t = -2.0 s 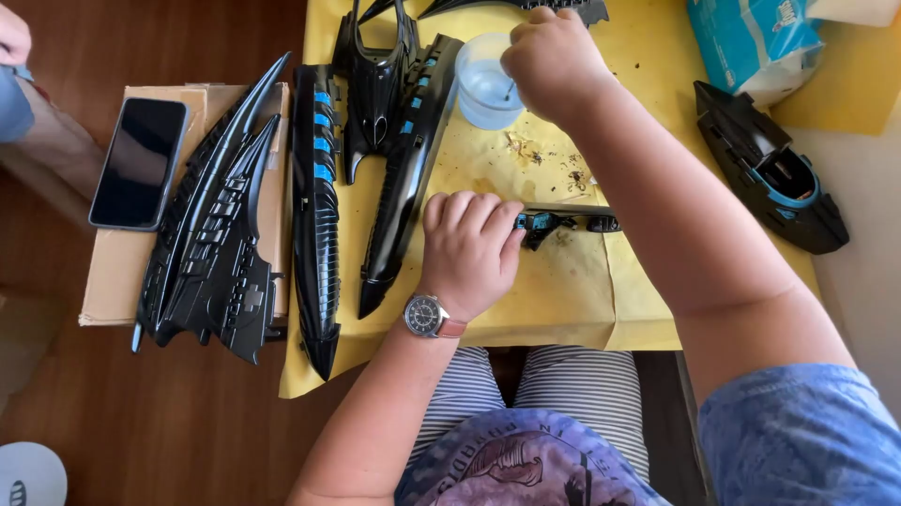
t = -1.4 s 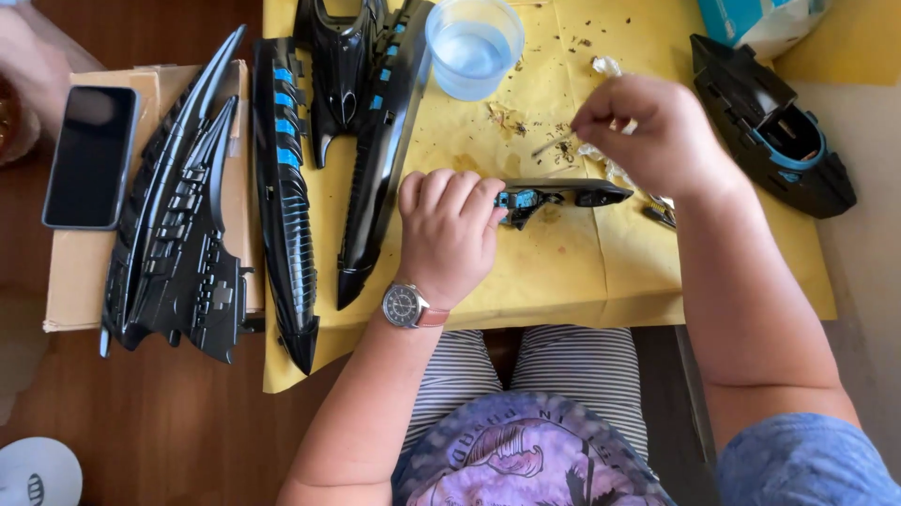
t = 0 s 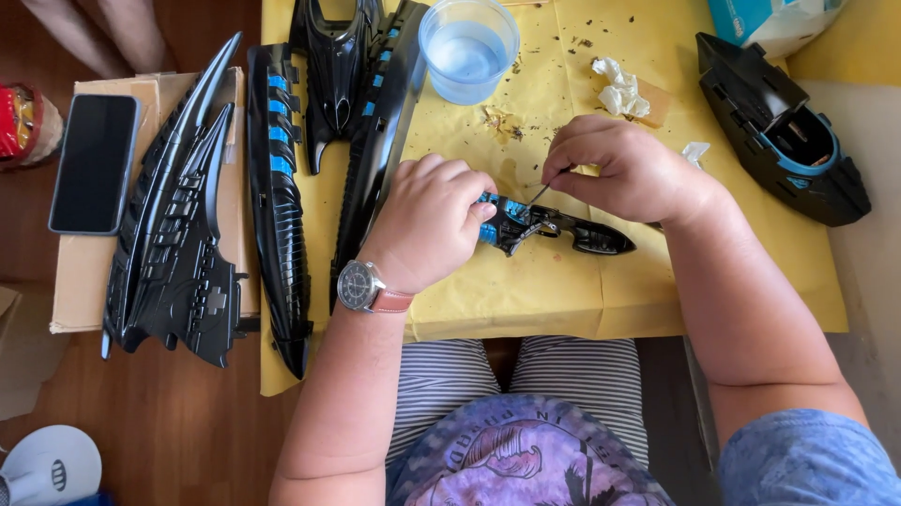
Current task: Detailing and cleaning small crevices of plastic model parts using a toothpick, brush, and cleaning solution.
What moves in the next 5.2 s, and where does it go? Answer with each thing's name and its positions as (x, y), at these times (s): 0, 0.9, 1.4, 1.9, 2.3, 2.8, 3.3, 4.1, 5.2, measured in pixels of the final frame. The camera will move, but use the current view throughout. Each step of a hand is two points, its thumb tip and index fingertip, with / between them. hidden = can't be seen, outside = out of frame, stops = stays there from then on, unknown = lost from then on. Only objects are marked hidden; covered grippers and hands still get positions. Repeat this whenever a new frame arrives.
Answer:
dark cotton swab: (543, 190) (487, 42) (540, 187) (541, 186) (542, 191) (545, 196) (538, 189) (528, 91) (534, 191)
right hand: (546, 183)/(548, 177) (504, 15)/(496, 21) (547, 173)/(542, 173) (550, 167)/(545, 170) (549, 168)/(550, 177) (549, 170)/(549, 185) (550, 162)/(547, 172) (553, 59)/(550, 67) (533, 171)/(535, 179)

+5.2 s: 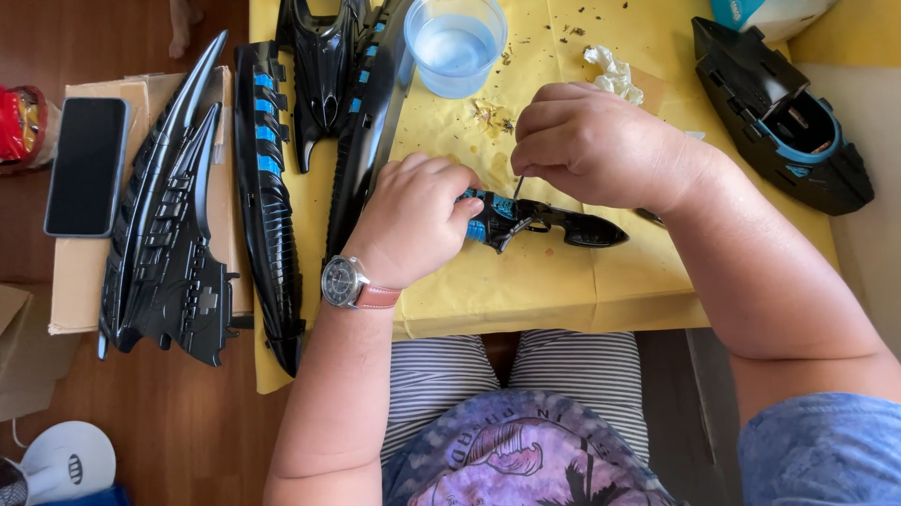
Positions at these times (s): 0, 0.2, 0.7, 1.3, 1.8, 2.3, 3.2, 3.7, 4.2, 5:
dark cotton swab: (520, 184) (520, 182) (510, 180) (512, 180) (488, 41) (516, 134) (641, 75) (671, 118) stops
left hand: (474, 204)/(468, 197) (474, 205)/(468, 197) (475, 204)/(465, 200) (475, 204)/(463, 202) (475, 205)/(472, 199) (475, 202)/(472, 198) (472, 211)/(472, 202) (468, 228)/(458, 213) (463, 244)/(459, 216) (473, 241)/(463, 225)
right hand: (517, 163)/(519, 172) (520, 160)/(520, 168) (513, 157)/(512, 168) (516, 155)/(515, 168) (530, 24)/(535, 36) (536, 105)/(533, 111) (673, 69)/(668, 67) (710, 147)/(714, 138) (658, 180)/(663, 176) (601, 195)/(602, 200)

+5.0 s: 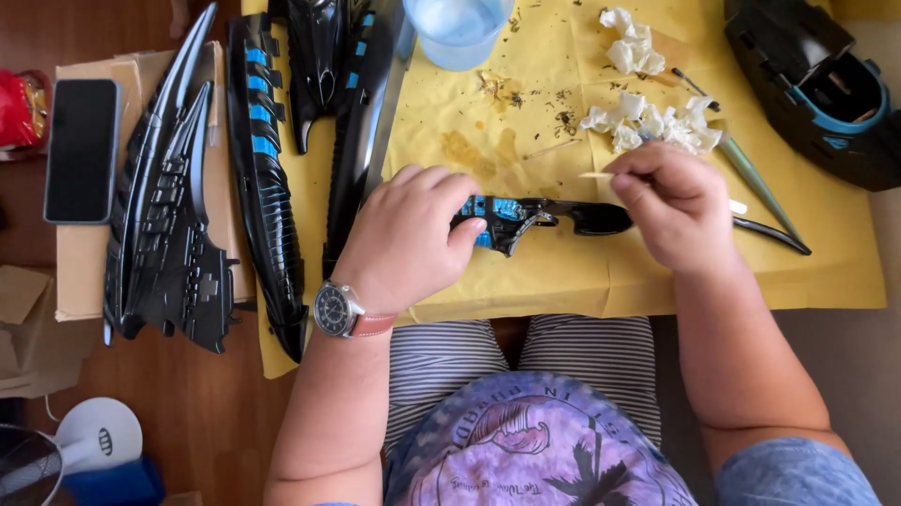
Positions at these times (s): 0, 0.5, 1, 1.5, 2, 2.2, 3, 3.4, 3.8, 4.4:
wooden toothpick: (602, 174) (546, 202) (536, 204) (532, 209) (535, 208) stops
right hand: (615, 174)/(616, 179) (566, 195)/(563, 199) (552, 197)/(549, 201) (552, 201)/(548, 203) (554, 201)/(550, 203) stops

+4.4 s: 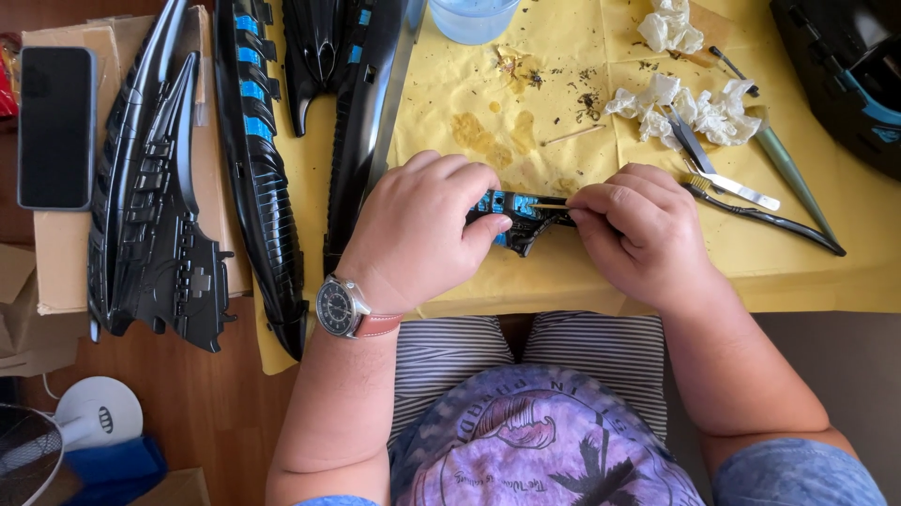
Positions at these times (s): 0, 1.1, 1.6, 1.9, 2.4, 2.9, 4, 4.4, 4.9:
wooden toothpick: (560, 207) (562, 208) (562, 207) (563, 204) (563, 207) (586, 207) (560, 213) stops
right hand: (577, 200)/(577, 202) (582, 201)/(581, 205) (579, 200)/(580, 204) (581, 199)/(582, 203) (581, 201)/(582, 203) (607, 210)/(607, 206) (579, 212)/(578, 211) stops

